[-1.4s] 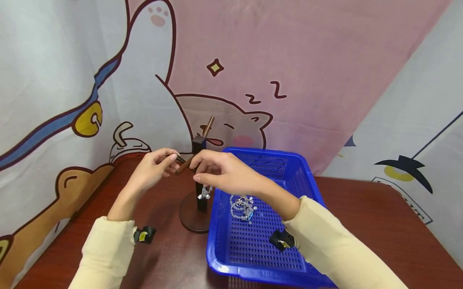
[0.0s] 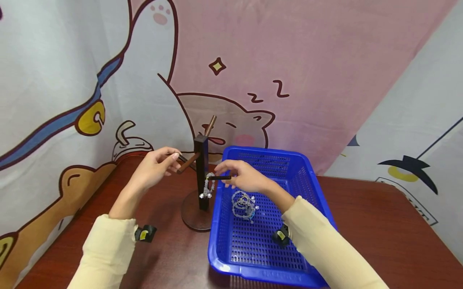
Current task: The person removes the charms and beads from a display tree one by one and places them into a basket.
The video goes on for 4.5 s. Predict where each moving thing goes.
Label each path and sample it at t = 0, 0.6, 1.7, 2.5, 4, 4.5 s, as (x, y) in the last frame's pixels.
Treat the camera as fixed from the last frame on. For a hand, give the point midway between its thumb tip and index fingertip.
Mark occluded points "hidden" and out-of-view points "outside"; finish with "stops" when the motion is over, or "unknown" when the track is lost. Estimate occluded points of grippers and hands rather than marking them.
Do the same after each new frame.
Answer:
clear beaded bracelet with charms: (208, 186) (209, 186) (224, 185) (238, 185) (254, 194) (252, 210)
right hand: (224, 177) (218, 181) (232, 180) (245, 178) (261, 187) (264, 180)

